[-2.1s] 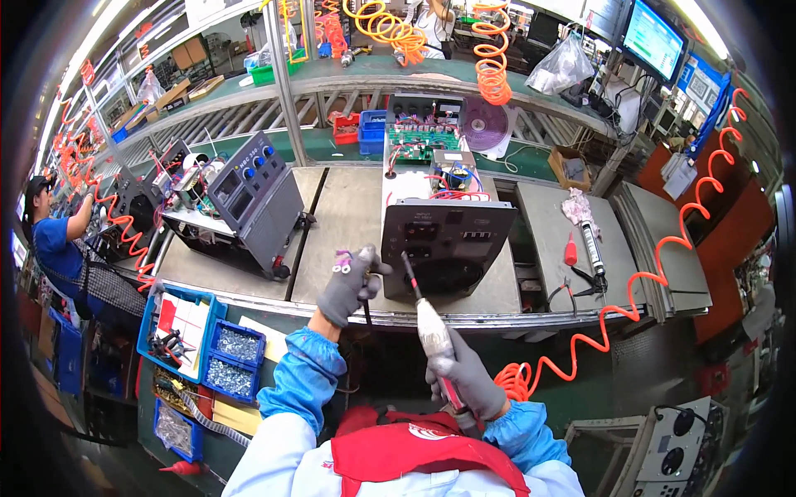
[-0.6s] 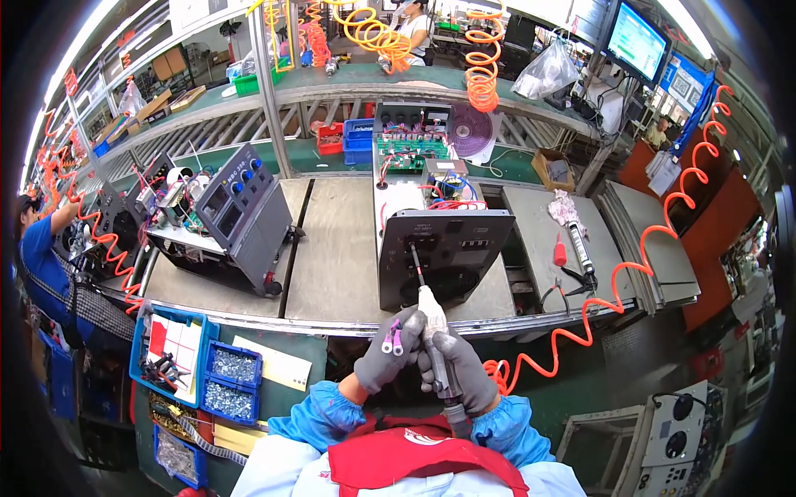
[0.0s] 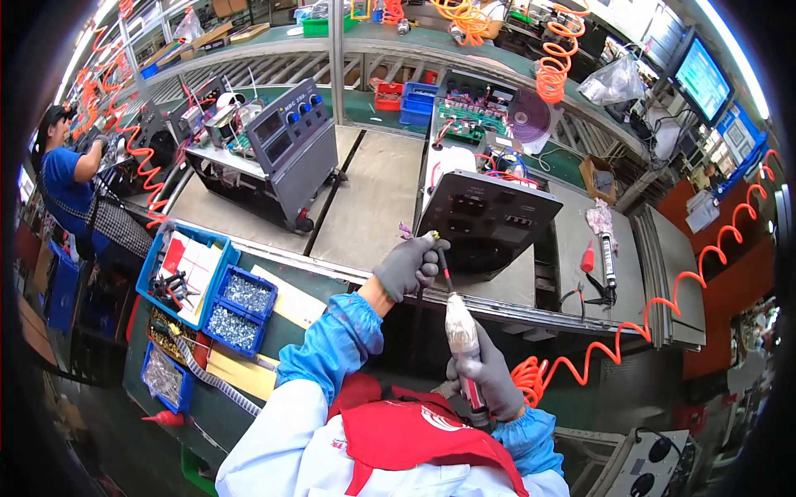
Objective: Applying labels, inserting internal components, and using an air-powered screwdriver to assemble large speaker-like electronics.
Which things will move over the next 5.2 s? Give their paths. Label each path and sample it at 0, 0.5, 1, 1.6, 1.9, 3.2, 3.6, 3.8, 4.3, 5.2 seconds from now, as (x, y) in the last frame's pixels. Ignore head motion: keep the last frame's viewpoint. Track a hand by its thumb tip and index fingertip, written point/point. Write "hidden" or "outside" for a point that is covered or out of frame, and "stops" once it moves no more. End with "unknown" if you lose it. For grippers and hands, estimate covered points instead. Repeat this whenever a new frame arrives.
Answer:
white pneumatic screwdriver: (463, 338) (468, 346) (478, 331) (482, 304) (478, 291) (470, 303) (443, 365) (441, 366) (461, 364) (488, 322)
black power cable with ring terminals: (418, 280) (416, 286) (441, 265) (452, 269) (443, 255) (469, 269) (469, 269) (469, 269) (469, 269) (455, 266)
left hand: (433, 232)/(448, 244) (457, 256)/(464, 270) (467, 265)/(468, 274) (480, 248)/(482, 251) (421, 262)/(430, 262) (427, 314)/(438, 303) (402, 260)/(408, 274) (406, 265)/(411, 278) (427, 273)/(420, 285) (460, 227)/(462, 229)
right hand: (460, 364)/(460, 319) (467, 375)/(465, 328) (480, 355)/(471, 320) (482, 313)/(475, 298) (484, 304)/(463, 292) (460, 324)/(464, 292) (434, 386)/(439, 346) (433, 388)/(439, 349) (477, 372)/(452, 376) (491, 340)/(480, 311)

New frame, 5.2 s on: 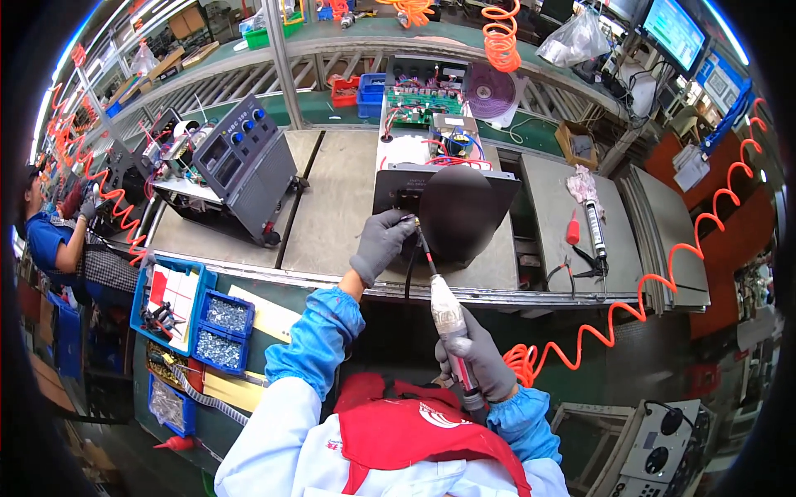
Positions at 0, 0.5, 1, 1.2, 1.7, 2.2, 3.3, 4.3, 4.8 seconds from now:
white pneumatic screwdriver: (449, 321) (442, 308) (437, 297) (431, 293) (423, 287) (423, 327) (422, 359) (436, 351) (434, 349)
black power cable with ring terminals: (410, 263) (411, 260) (404, 260) (394, 264) (404, 261) (403, 247) stops
left hand: (414, 221)/(417, 222) (412, 220)/(418, 225) (416, 215)/(420, 223) (415, 213)/(417, 221) (415, 212)/(411, 226) (372, 259)/(376, 248) (380, 265)/(394, 271) (387, 259)/(394, 267) (398, 268)/(401, 278)
right hand: (451, 342)/(443, 308) (436, 332)/(440, 296) (432, 320)/(433, 290) (428, 315)/(428, 291) (419, 296)/(411, 289) (408, 351)/(414, 317) (419, 386)/(420, 346) (464, 354)/(425, 355) (431, 375)/(431, 339)

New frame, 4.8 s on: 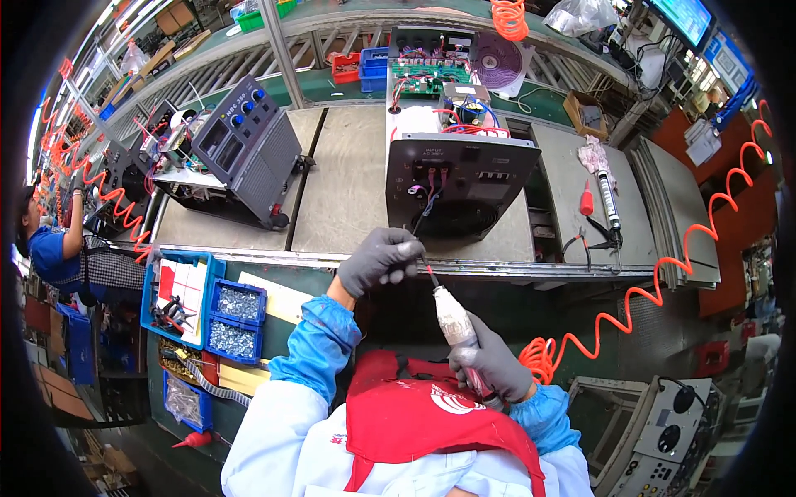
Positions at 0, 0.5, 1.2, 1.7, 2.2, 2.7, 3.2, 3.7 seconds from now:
white pneumatic screwdriver: (456, 327) (459, 329) (462, 321) (464, 297) (449, 279) (439, 270) (426, 265) (426, 266)
black power cable with ring terminals: (422, 217) (422, 217) (422, 217) (412, 238) stops
left hand: (415, 243)/(418, 253) (406, 230)/(416, 236) (409, 216)/(414, 213) (425, 184)/(427, 195) (427, 185)/(426, 198) stops
right hand: (456, 355)/(452, 316) (455, 361)/(453, 317) (486, 332)/(458, 321) (472, 323)/(459, 287) (450, 303)/(443, 277) (438, 293)/(437, 272) (435, 280)/(427, 270) (417, 291)/(433, 265)

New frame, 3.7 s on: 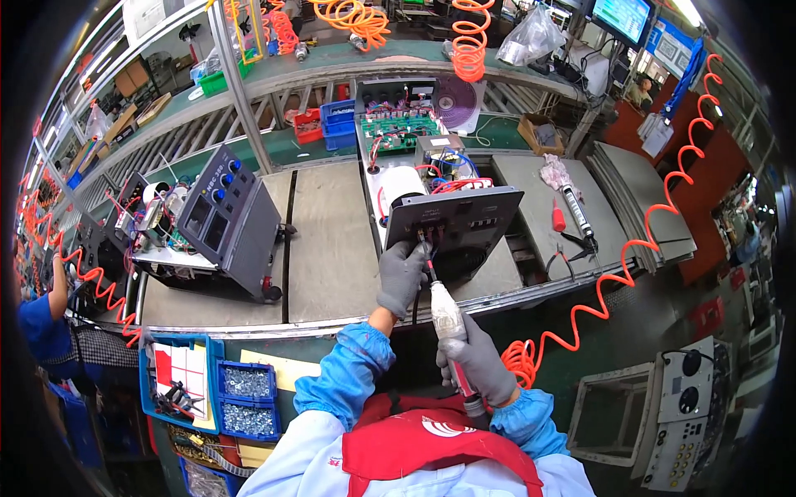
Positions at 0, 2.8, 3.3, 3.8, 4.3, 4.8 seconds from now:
white pneumatic screwdriver: (448, 321) (607, 231) stops
black power cable with ring terminals: (418, 291) hidden (444, 254) stops
caulking gun with sealant tube: (576, 211) (610, 188) (630, 165) (563, 158) (516, 135) (502, 122)
left hand: (425, 241)/(426, 254) (556, 222)/(553, 229) (585, 150)/(597, 170) (530, 131)/(538, 143) (487, 107)/(495, 118) (479, 94)/(484, 104)
right hand: (440, 343)/(444, 315) (592, 198)/(587, 205) (642, 233)/(628, 239) (572, 225)/(570, 186) (546, 196)/(523, 177) (528, 182)/(513, 162)

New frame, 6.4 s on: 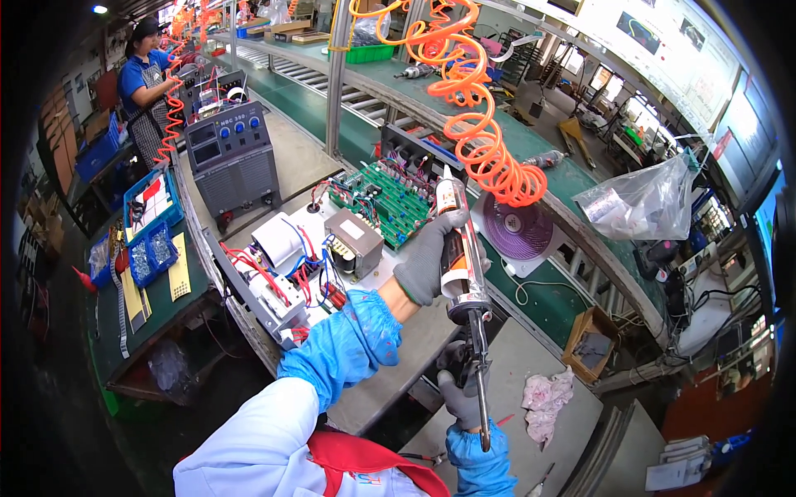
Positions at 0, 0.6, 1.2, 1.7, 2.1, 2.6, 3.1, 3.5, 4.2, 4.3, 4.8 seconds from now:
caulking gun with sealant tube: (464, 273) (466, 285) (460, 290) (459, 291) (458, 290) (459, 289) (464, 270) (461, 268) (466, 283) (467, 285) (469, 292)
left hand: (463, 213)/(470, 231) (473, 230)/(478, 247) (469, 238)/(473, 254) (468, 238)/(474, 257) (467, 239)/(472, 258) (463, 239)/(470, 260) (464, 227)/(467, 241) (460, 224)/(465, 235) (470, 236)/(473, 254) (471, 238)/(472, 255) (476, 246)/(477, 262)
right hand: (442, 374)/(449, 354) (436, 385)/(444, 368) (430, 388)/(438, 371) (429, 386)/(436, 372) (431, 385)/(438, 370) (435, 383)/(444, 363) (445, 367)/(459, 334) (447, 359)/(456, 340) (444, 373)/(450, 362) (442, 376)/(448, 364) (442, 379)/(448, 371)

